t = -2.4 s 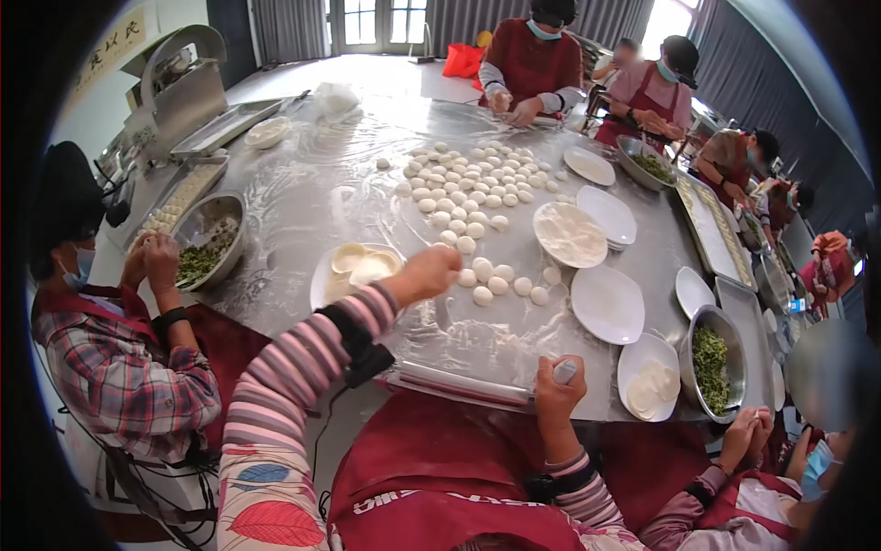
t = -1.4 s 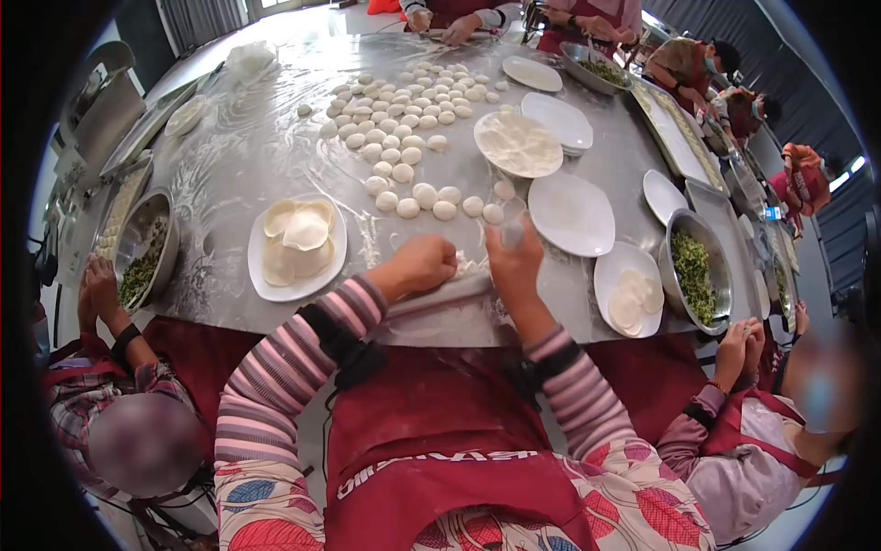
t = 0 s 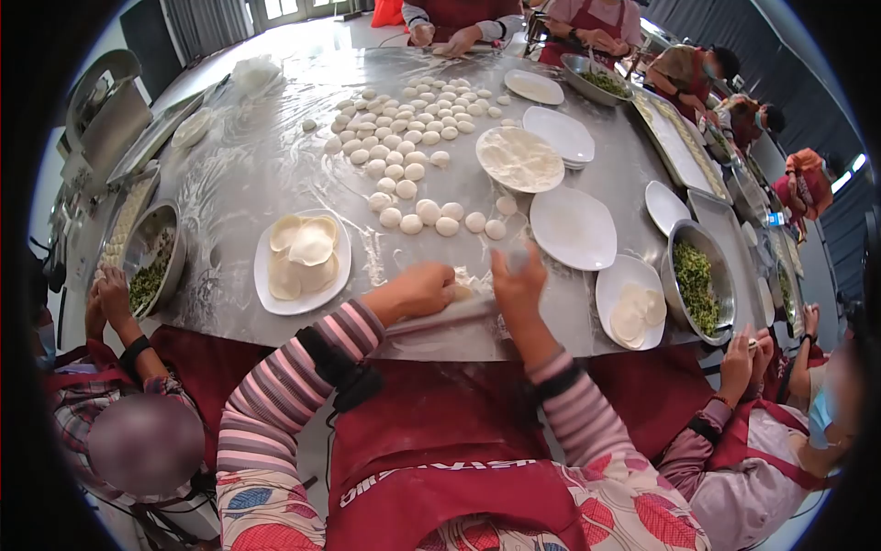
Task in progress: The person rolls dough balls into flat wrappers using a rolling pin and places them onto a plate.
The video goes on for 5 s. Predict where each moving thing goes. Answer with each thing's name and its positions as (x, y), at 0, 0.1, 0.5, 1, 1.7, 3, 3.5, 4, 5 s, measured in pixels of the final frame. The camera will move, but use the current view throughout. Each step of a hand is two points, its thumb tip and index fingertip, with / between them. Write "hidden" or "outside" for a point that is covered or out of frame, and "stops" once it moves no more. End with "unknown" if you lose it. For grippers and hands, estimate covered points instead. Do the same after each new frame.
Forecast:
metal rolling pin with handle: (440, 315) (441, 301) (442, 302) (445, 311) (423, 341) (436, 339) (439, 335) (442, 328) (447, 346)
white dough piece: (463, 292) (459, 278) (464, 279) (464, 289) (420, 296) (311, 247) stops
white dough piece: (452, 211) (452, 211) (452, 211) (452, 211) (452, 211) (451, 301) (453, 299) (460, 299) (466, 279)
left hand: (452, 292)/(446, 289) (453, 288)/(447, 285) (456, 280)/(450, 280) (452, 282)/(450, 278) (411, 298)/(408, 286) (450, 293)/(446, 288) (441, 286)/(435, 285) (450, 290)/(447, 282) (463, 267)/(456, 262)
right hand: (495, 251)/(513, 247) (483, 233)/(502, 225) (485, 233)/(502, 230) (496, 249)/(515, 248) (506, 294)/(522, 301) (503, 292)/(520, 296) (501, 273)/(518, 271) (502, 273)/(520, 271) (506, 302)/(523, 306)

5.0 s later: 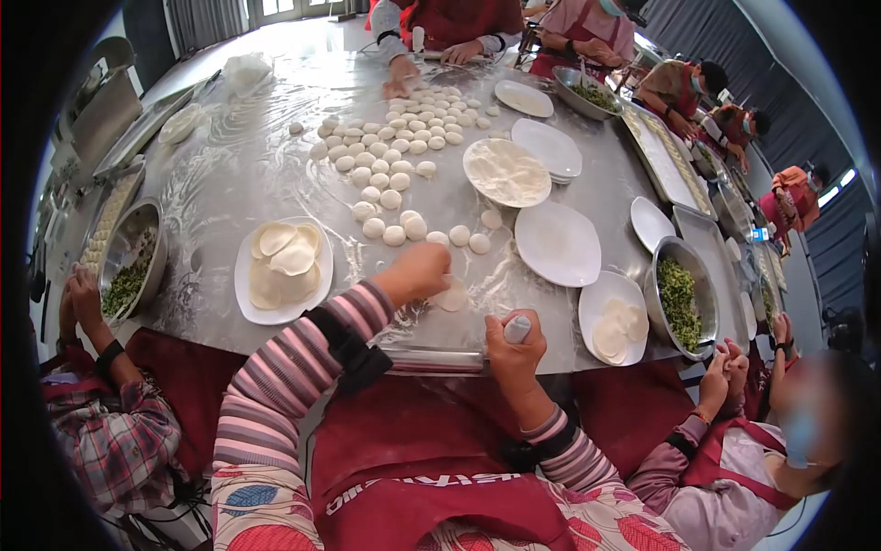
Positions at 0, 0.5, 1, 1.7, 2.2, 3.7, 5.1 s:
metal rolling pin with handle: (429, 362) (420, 349) (421, 347) (422, 341) (419, 352) stops
white dough piece: (449, 293) (436, 306) (440, 313) (442, 310) (437, 319) (290, 260) (290, 260)
white dough piece: (438, 240) (438, 240) (438, 240) (438, 240) (438, 240) (436, 308) (441, 316)
left hand: (447, 282)/(439, 276) (429, 297)/(425, 290) (430, 310)/(429, 304) (439, 297)/(434, 295) (427, 301)/(426, 297) (443, 302)/(438, 300) (430, 301)/(428, 294)
right hand: (490, 319)/(507, 324) (489, 296)/(508, 291) (486, 297)/(505, 295) (483, 281)/(503, 275) (486, 299)/(506, 296) (487, 290)/(504, 290) (484, 282)/(504, 278)

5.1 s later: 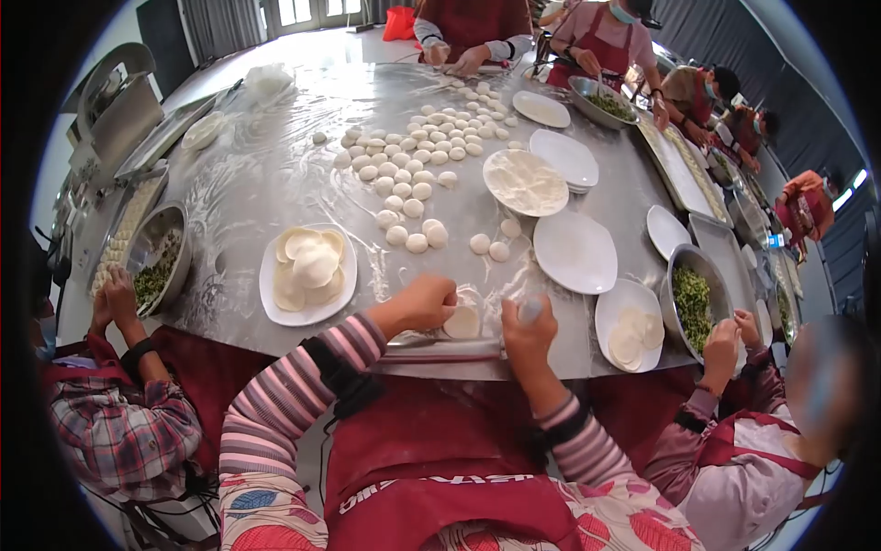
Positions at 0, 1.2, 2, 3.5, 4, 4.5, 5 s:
metal rolling pin with handle: (438, 350) (440, 363) (440, 356) (416, 322) (451, 339) (447, 350) (442, 324)
white dough piece: (461, 321) (459, 315) (462, 321) (324, 278) stops
white dough piece: (479, 244) (479, 244) (479, 244) (479, 244) (479, 244) (479, 252) (457, 305)
left hand: (451, 307)/(449, 300) (448, 309)/(446, 302) (455, 304)/(452, 299) (500, 365)/(497, 320) (445, 291)/(458, 276) (475, 258)/(473, 247) (455, 307)/(452, 302)
right hand: (503, 288)/(522, 284) (509, 308)/(525, 306) (507, 303)/(525, 299) (468, 232)/(490, 224) (502, 283)/(520, 281) (508, 307)/(526, 311) (496, 270)/(514, 269)

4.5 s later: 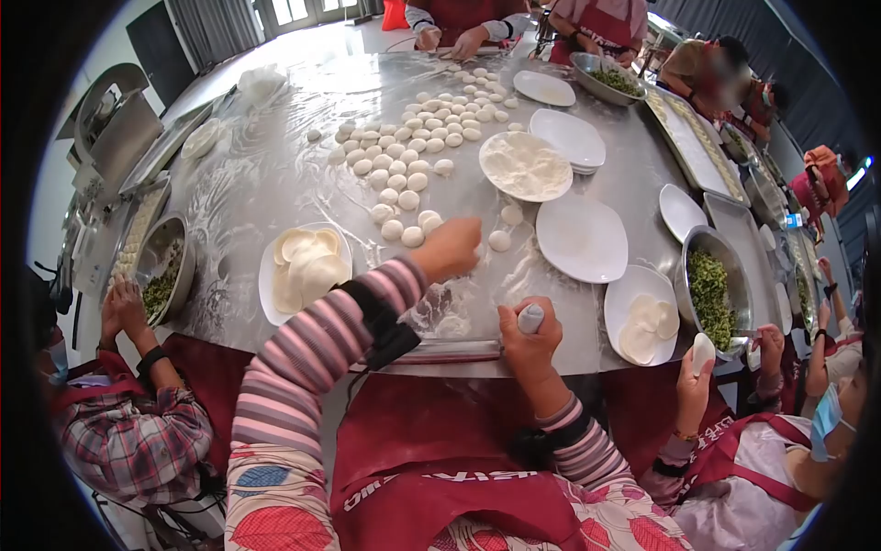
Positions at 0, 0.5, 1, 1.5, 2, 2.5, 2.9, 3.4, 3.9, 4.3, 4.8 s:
metal rolling pin with handle: (440, 351) (436, 324) (436, 327) (436, 359) (443, 333) (442, 329) (442, 326) (440, 332) (431, 349) (423, 359) (432, 356)
white dough piece: (476, 244) (454, 301) (457, 301) (460, 326) (466, 304) (467, 304) (466, 297) (467, 305) (466, 311) (301, 236) (315, 263)
left hand: (472, 250)/(470, 238) (452, 303)/(450, 298) (451, 301)/(449, 297) (450, 319)/(448, 314) (459, 309)/(456, 304) (462, 302)/(459, 298) (460, 301)/(458, 295) (455, 299)/(454, 292) (453, 320)/(447, 310) (301, 244)/(301, 231) (438, 237)/(444, 225)
right hand: (504, 305)/(523, 309) (491, 264)/(509, 264) (497, 272)/(515, 264) (504, 309)/(523, 305) (498, 268)/(516, 265) (494, 267)/(514, 259) (490, 259)/(507, 254) (495, 268)/(513, 264) (500, 294)/(520, 288) (505, 310)/(523, 315) (503, 313)/(522, 314)

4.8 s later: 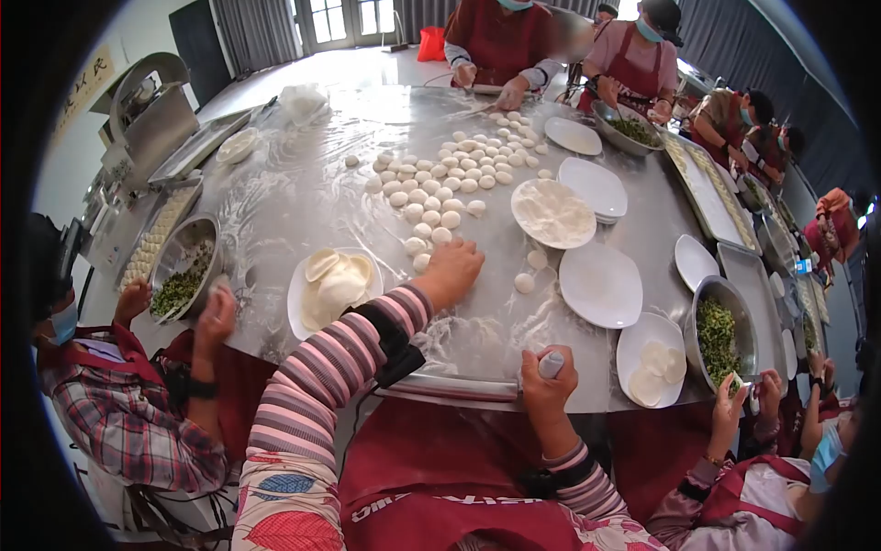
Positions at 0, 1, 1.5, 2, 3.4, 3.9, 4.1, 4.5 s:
metal rolling pin with handle: (457, 387) (464, 362) (462, 386) (467, 372) (466, 367) (463, 354) (450, 393) (449, 397)
white dough piece: (468, 262) (484, 341) (482, 355) (488, 348) (487, 341) (483, 330) (479, 359) (348, 295)
left hand: (469, 277)/(475, 265) (486, 340)/(482, 335) (475, 344)/(472, 338) (480, 349)/(479, 345) (481, 340)/(477, 335) (479, 332)/(475, 326) (470, 360)/(469, 345) (359, 277)/(355, 260)
right hand: (527, 353)/(544, 355) (516, 302)/(535, 301) (526, 344)/(544, 341) (526, 318)/(543, 317) (522, 310)/(539, 308) (517, 300)/(533, 299) (528, 354)/(544, 357) (533, 362)/(549, 370)

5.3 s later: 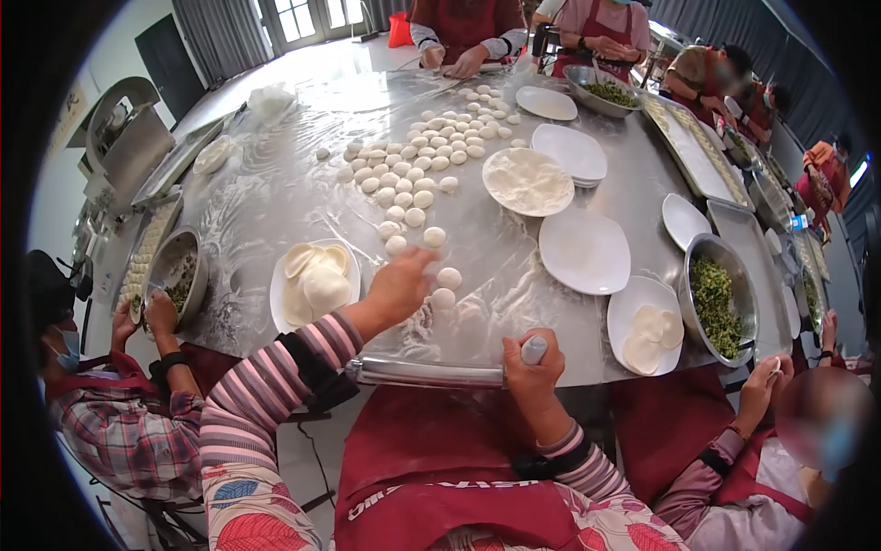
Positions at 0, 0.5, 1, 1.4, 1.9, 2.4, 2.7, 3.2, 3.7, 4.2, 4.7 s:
metal rolling pin with handle: (432, 373) (437, 366) (443, 346) (440, 351) (443, 332) (444, 337) (443, 347) (445, 335) (442, 332) (422, 368) (447, 374)
white dough piece: (443, 299) (427, 348) (438, 336) (440, 336) (455, 315) (461, 316) (466, 324) (465, 314) (464, 306) (332, 297) (319, 290)
left hand: (440, 284)/(447, 262) (454, 324)/(446, 317) (455, 324)/(448, 318) (451, 321)/(447, 320) (459, 310)/(451, 308) (459, 312)/(455, 311) (455, 326)/(454, 321) (458, 312)/(456, 309) (456, 313)/(454, 312) (327, 289)/(329, 284) (463, 281)/(453, 268)
right hand: (507, 339)/(526, 340) (500, 317)/(520, 320) (499, 284)/(516, 284) (499, 291)/(516, 291) (488, 266)/(506, 261) (490, 268)/(509, 262) (498, 285)/(516, 281) (492, 271)/(509, 269) (491, 269)/(508, 264) (506, 319)/(523, 325) (508, 331)/(524, 335)

